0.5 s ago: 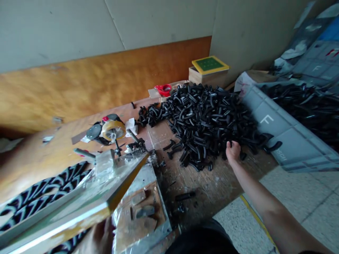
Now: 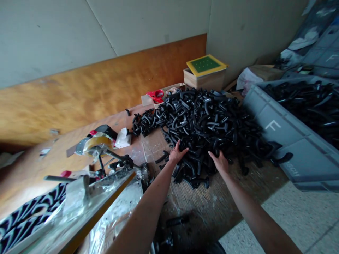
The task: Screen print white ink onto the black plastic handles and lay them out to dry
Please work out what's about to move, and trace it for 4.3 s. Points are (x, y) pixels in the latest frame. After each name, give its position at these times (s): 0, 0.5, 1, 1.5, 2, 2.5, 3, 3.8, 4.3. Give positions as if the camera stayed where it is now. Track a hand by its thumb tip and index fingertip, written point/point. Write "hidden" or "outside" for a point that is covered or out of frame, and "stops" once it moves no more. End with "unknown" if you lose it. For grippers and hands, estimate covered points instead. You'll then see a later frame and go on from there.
yellow-edged screen printing frame: (79, 215) (79, 215) (79, 215) (79, 215) (79, 215) (79, 215) (79, 215) (98, 253) (126, 230)
ink-covered squeegee: (76, 194) (76, 194) (76, 194) (76, 194) (76, 194) (76, 194) (76, 194) (76, 194) (96, 253)
black plastic handle: hidden hidden (191, 165) (132, 219) (127, 233) (127, 233) (127, 233) hidden hidden
left hand: (186, 148)/(179, 141) (177, 171)/(173, 163) (169, 195)/(167, 185) outside outside outside outside outside outside
right hand: (211, 151)/(216, 149) (201, 162)/(205, 158) (181, 172)/(187, 164) (118, 238)/(121, 227) (162, 237)/(165, 219) (200, 240)/(203, 222) (175, 216)/(170, 208) (128, 198)/(133, 188) (107, 245)/(108, 247)

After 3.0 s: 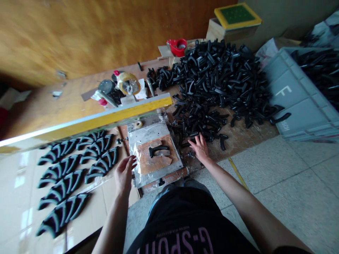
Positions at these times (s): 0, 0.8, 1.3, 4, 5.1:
yellow-edged screen printing frame: (95, 126) (139, 152) (151, 152) (138, 156) (140, 158)
ink-covered squeegee: (130, 105) (130, 105) (147, 149) (136, 130) (138, 130)
left hand: (133, 159)/(134, 157) (97, 159)/(111, 156) (131, 166)/(130, 159) (110, 169)/(119, 162) (114, 170)/(119, 163)
right hand: (192, 146)/(189, 141) (171, 116)/(171, 113) (152, 148)/(151, 149) unknown

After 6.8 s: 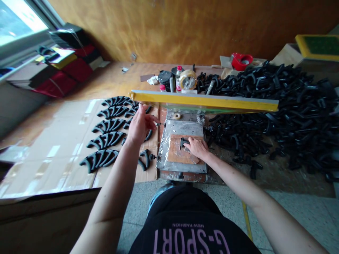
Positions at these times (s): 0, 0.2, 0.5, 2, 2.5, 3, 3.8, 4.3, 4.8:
yellow-edged screen printing frame: (201, 104) (199, 109) (188, 143) hidden (192, 104) (192, 104) (188, 143) stops
ink-covered squeegee: (191, 96) (191, 96) (191, 96) (191, 96) (191, 96) (191, 96) (191, 96) (183, 143) (185, 146)
black plastic handle: (185, 143) (185, 145) hidden (189, 146) (166, 156) (135, 163) stops
left hand: (142, 106)/(154, 111) (144, 99)/(159, 108) (155, 140)/(160, 138) unknown

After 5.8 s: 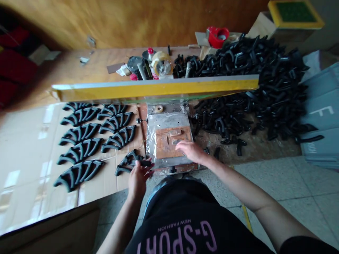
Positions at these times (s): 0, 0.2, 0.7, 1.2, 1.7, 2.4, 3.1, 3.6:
yellow-edged screen printing frame: (162, 90) (162, 90) (162, 90) (175, 139) (173, 137) (175, 138) (177, 87) (177, 87)
ink-covered squeegee: (158, 86) (158, 86) (158, 86) (158, 86) (161, 146) (160, 115) hidden hidden
black plastic handle: (142, 162) (121, 180) stops
black plastic handle: (217, 153) (217, 153) (177, 144) hidden hidden hidden (163, 141) (98, 203)
left hand: (139, 163)/(146, 162) (122, 175)/(131, 177) (121, 136)/(128, 137) (134, 148)/(141, 143) (151, 155)/(147, 148) (145, 152)/(143, 144) (153, 144)/(163, 145) (114, 188)/(123, 189)
right hand: (184, 149)/(179, 152) (222, 152)/(214, 153) (184, 141)/(179, 139) (197, 121)/(192, 118) (176, 140)/(174, 142) (171, 115)/(169, 104) (174, 138)/(178, 141) (130, 164)/(135, 161)

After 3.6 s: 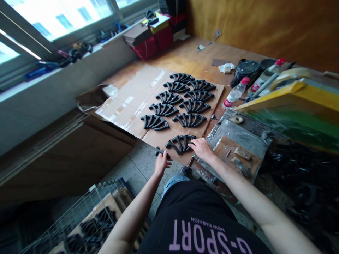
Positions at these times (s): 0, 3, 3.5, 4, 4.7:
black plastic handle: hidden (211, 180) hidden hidden outside
left hand: (167, 151)/(169, 156) (208, 183)/(207, 180) unknown

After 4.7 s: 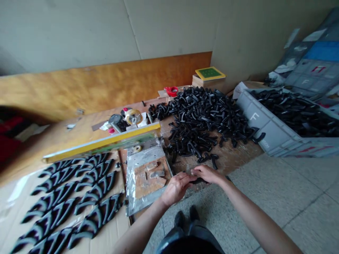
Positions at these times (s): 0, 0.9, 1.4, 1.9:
flat cardboard sheet: (58, 208) (58, 208) outside hidden
left hand: (192, 185)/(197, 180) outside outside unknown
right hand: (190, 170)/(192, 176) (127, 246)/(132, 242) unknown

